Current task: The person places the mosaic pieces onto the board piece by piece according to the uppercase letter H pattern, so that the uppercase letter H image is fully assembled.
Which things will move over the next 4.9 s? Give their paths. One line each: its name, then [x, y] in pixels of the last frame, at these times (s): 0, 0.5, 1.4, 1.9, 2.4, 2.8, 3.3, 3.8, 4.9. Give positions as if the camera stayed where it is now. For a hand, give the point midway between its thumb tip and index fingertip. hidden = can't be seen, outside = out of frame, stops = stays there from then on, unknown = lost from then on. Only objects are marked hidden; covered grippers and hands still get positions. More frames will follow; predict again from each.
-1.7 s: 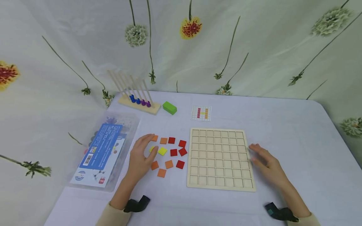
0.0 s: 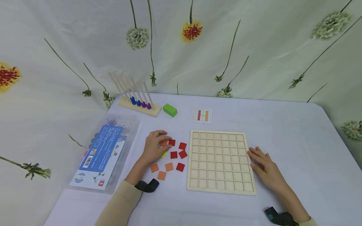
red square tile: [172, 143] [169, 137] [204, 136] [211, 142] stops
left hand: [165, 142] [163, 138] [196, 136] [203, 140] [203, 141] [189, 134] [172, 138] [174, 142] [174, 145]

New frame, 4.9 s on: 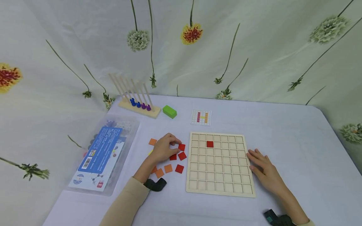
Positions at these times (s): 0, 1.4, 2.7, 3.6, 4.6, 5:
red square tile: [182, 147] [209, 147] [210, 151] stops
left hand: [174, 146] [201, 148] [185, 145] [166, 153] stops

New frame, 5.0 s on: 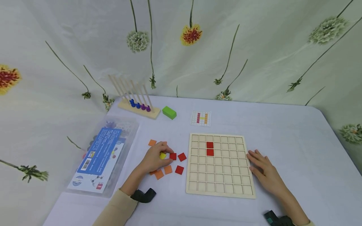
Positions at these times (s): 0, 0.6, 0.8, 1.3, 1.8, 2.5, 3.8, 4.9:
red square tile: [173, 156] [184, 150] [195, 151] [209, 157] [210, 160] stops
left hand: [166, 156] [177, 151] [188, 152] [202, 158] [203, 160] [196, 150] [174, 155] [175, 157]

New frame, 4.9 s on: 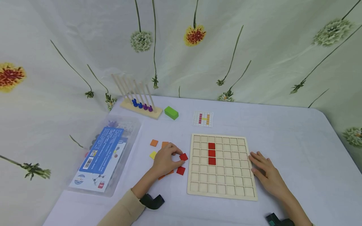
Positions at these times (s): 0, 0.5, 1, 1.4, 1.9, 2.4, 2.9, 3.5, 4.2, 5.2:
red square tile: [184, 157] [182, 153] [203, 161] [211, 166] [212, 169] stops
red square tile: [181, 170] [181, 170] [181, 170] [181, 170] [181, 170] [181, 170] [181, 170] [181, 170] [181, 170] [199, 170]
left hand: [176, 158] [174, 155] [195, 161] [204, 167] [204, 169] [193, 159] [171, 161] [173, 167] [173, 169] [190, 170]

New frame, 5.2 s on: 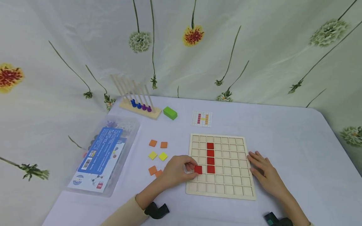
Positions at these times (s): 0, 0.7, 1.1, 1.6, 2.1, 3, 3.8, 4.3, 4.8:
red square tile: [198, 169] [211, 177] stops
yellow square tile: [153, 155] [153, 155] [153, 155] [153, 155] [153, 155] [153, 155] [152, 153] [164, 149] [200, 150]
left hand: [189, 170] [202, 177] [203, 177] [161, 150] [147, 153] [147, 156] [145, 154] [157, 150] [193, 151]

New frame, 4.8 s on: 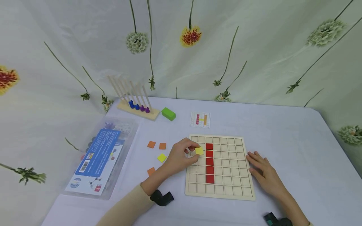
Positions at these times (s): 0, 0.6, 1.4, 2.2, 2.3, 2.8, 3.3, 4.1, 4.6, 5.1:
yellow square tile: [199, 151] [219, 159] [218, 162] stops
yellow square tile: [162, 158] [162, 158] [162, 158] [162, 158] [162, 158] [162, 158] [162, 158] [161, 157] [162, 152] [187, 148]
left hand: [192, 152] [211, 159] [211, 162] [176, 150] [167, 149] [156, 155] [156, 158] [155, 158] [156, 153] [180, 149]

